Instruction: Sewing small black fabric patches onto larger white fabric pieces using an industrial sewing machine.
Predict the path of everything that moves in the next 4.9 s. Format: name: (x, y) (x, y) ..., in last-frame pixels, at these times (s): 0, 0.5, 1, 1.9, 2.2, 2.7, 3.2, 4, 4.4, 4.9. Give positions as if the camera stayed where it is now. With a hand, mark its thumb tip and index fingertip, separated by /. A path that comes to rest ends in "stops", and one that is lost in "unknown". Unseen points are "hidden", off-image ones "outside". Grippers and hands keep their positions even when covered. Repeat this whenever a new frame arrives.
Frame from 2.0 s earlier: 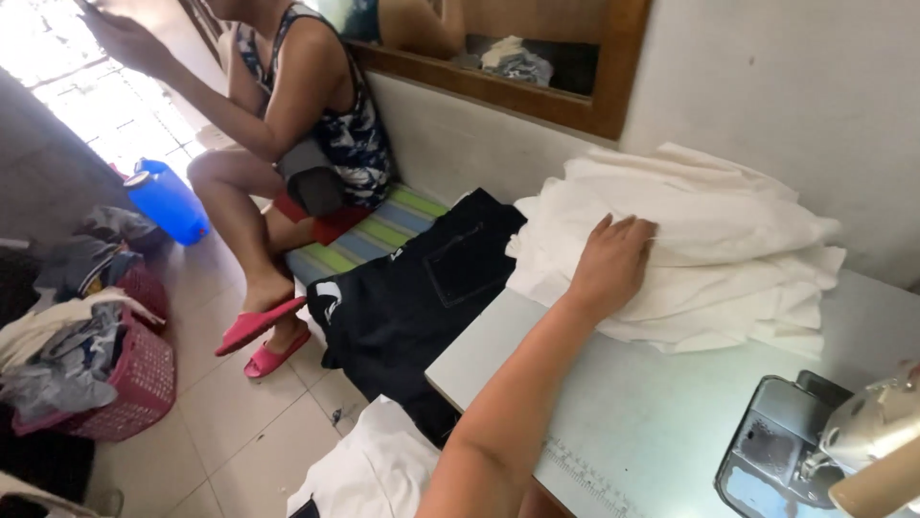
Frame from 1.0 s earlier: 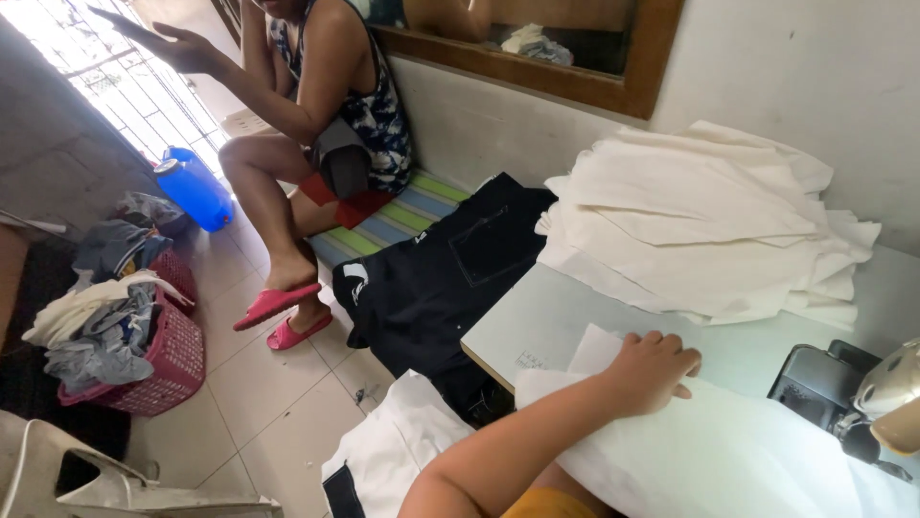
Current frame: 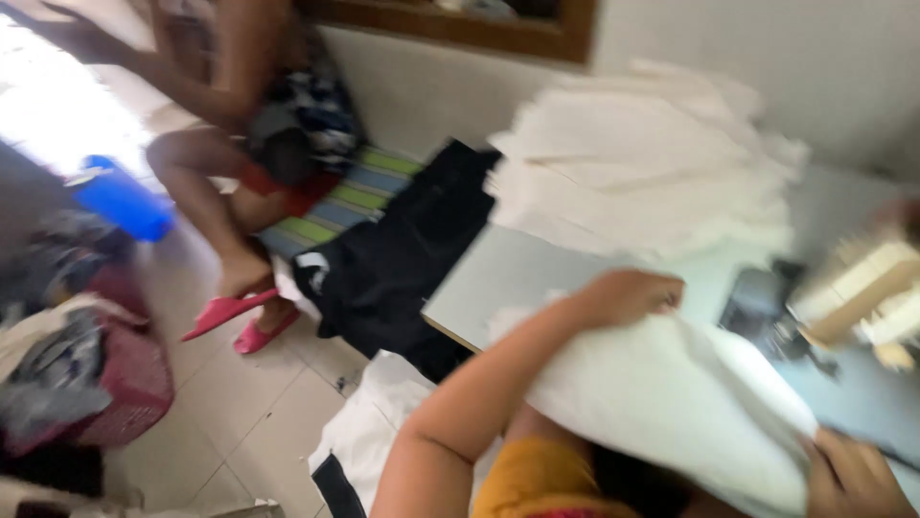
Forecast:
white fabric piece: (668, 396) (709, 407) (658, 416) (844, 434) (893, 431) outside outside (804, 421) stops
black rectangular fabric patch: hidden hidden hidden hidden hidden hidden hidden outside outside (777, 433)
left hand: (672, 319)/(670, 316) (675, 354)/(672, 333) (660, 386)/(701, 386) (708, 421)/(727, 377) (709, 418)/(719, 382) (738, 453)/(759, 417) (700, 410)/(739, 385) (750, 407)/(740, 406) (770, 421)/(776, 423) (767, 422)/(778, 400)
right hand: (814, 436)/(819, 436) (831, 456)/(829, 436) unknown

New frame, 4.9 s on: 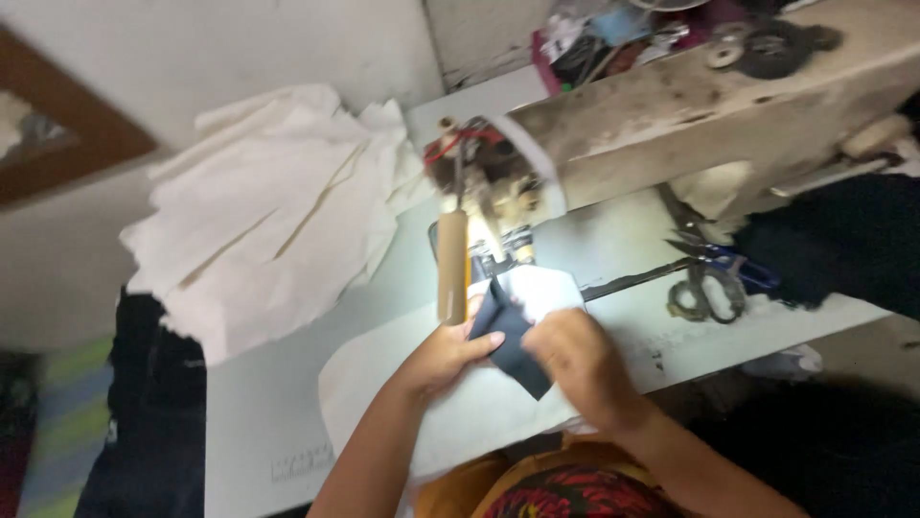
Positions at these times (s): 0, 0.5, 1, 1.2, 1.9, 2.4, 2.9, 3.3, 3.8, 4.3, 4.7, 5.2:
white fabric piece: (460, 396) (460, 396) (460, 396) (460, 396) (499, 390) (505, 381) (495, 374) (492, 369) (496, 371) (484, 387) (484, 387) (468, 387)
black rectangular fabric patch: (510, 340) (522, 342) (502, 320) (507, 318) (482, 356) (488, 354) (492, 306) (494, 303) (492, 303) (469, 315) (472, 314) (458, 314)
left hand: (502, 334)/(505, 301) (507, 359)/(505, 298) (485, 326)/(476, 276) (488, 328)/(477, 282) (493, 328)/(492, 313) (489, 331)/(488, 329) (493, 291)/(484, 287) (495, 288)/(489, 282) (479, 304)/(467, 291) (419, 330)/(398, 318) (413, 323)/(409, 331) (506, 345)/(512, 308)
right hand: (532, 341)/(524, 345) (522, 299)/(536, 291) (550, 300)/(549, 281) (558, 297)/(541, 287) (531, 286)/(527, 264) (558, 297)/(552, 280) (562, 307)/(555, 282) (575, 296)/(559, 279) (545, 315)/(531, 289) (545, 316)/(530, 291) (545, 318)/(529, 292) (538, 326)/(521, 303)

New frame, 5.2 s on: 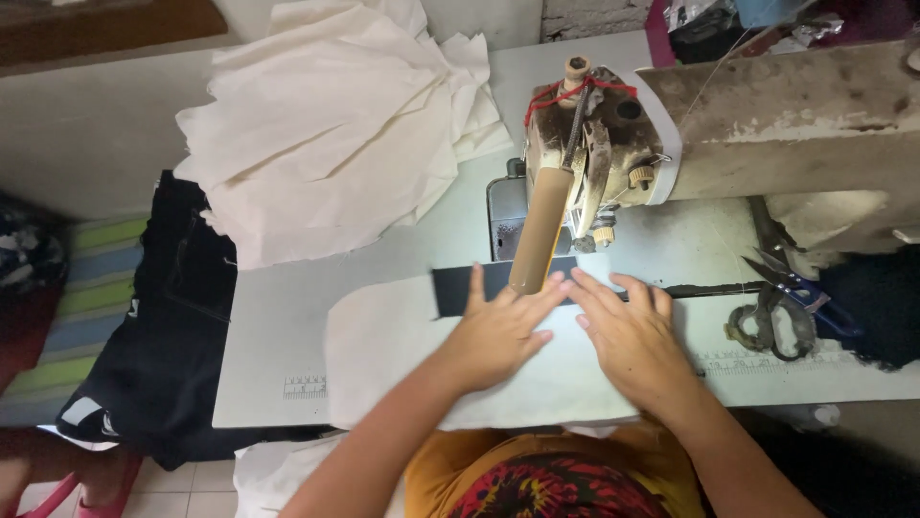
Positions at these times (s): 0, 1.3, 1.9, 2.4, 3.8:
white fabric piece: (496, 360) (465, 346) (471, 346) (632, 349) (633, 324)
black rectangular fabric patch: (503, 285) (473, 238) (474, 231) (532, 320) (526, 265)
left hand: (550, 329)/(563, 292) (519, 279)/(535, 247) (525, 271)/(531, 228) (542, 303)/(548, 265) (518, 340)/(547, 320)
right hand: (582, 318)/(569, 289) (575, 462)/(582, 457) (531, 447)/(532, 433) (724, 366)/(724, 308) (712, 292)/(688, 246)

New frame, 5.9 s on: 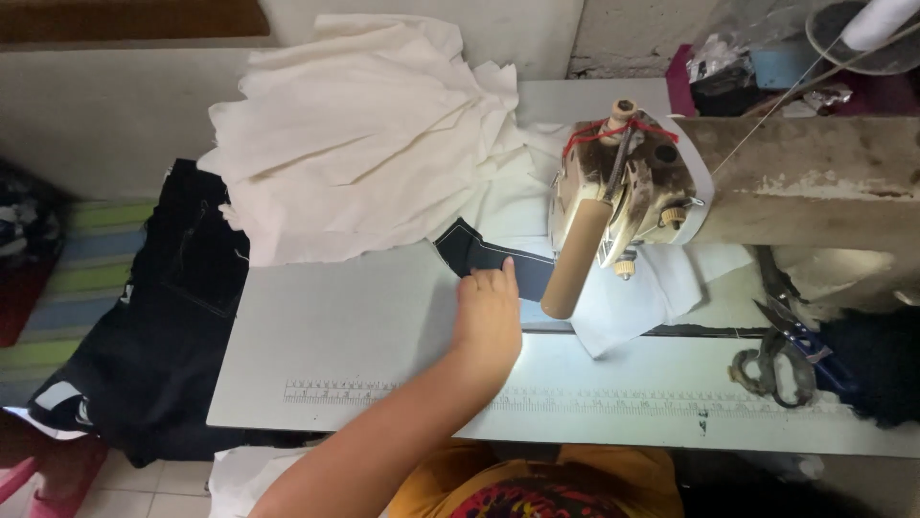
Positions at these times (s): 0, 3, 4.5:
white fabric piece: (582, 266) (524, 206) (524, 206)
black rectangular fabric patch: (500, 263) (493, 242) (493, 242)
white fabric piece: (367, 151) (508, 414) (562, 395)
left hand: (517, 296)/(508, 261) (508, 431)/(514, 410) (483, 331)/(500, 318)

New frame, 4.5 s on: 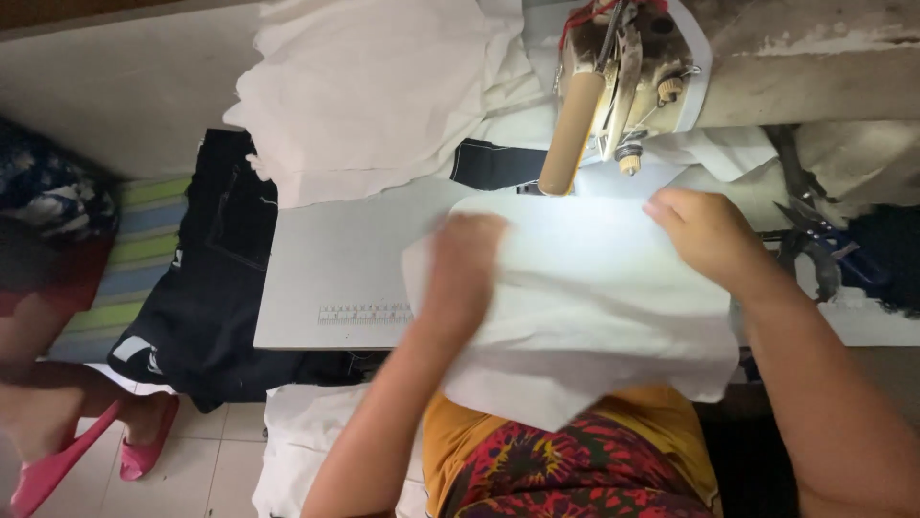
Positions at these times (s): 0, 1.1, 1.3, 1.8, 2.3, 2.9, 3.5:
white fabric piece: (575, 302) (563, 254) (533, 248) (530, 266) (552, 243) (599, 293) (598, 291)
left hand: (491, 238)/(509, 229) (497, 343)/(532, 350) (403, 364)/(428, 346) (528, 309)/(576, 276) (567, 297)/(567, 249) (567, 283)/(569, 246) (559, 264)/(563, 255)
right hand: (654, 205)/(681, 227) (666, 360)/(650, 321) unknown

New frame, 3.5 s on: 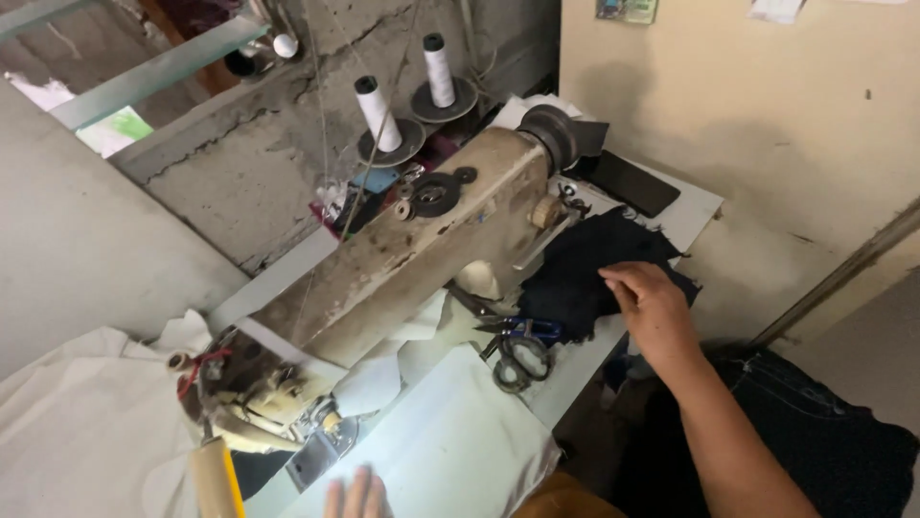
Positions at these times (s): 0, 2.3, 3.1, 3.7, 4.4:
black rectangular fabric patch: (611, 266) (409, 428) outside outside outside
left hand: (379, 494)/(378, 481) (379, 459)/(375, 407) (399, 513)/(400, 472) (428, 508)/(429, 501) outside
right hand: (612, 286)/(601, 271) (439, 417)/(407, 413) (423, 435)/(419, 436) (405, 498)/(395, 439) (418, 468)/(403, 456)

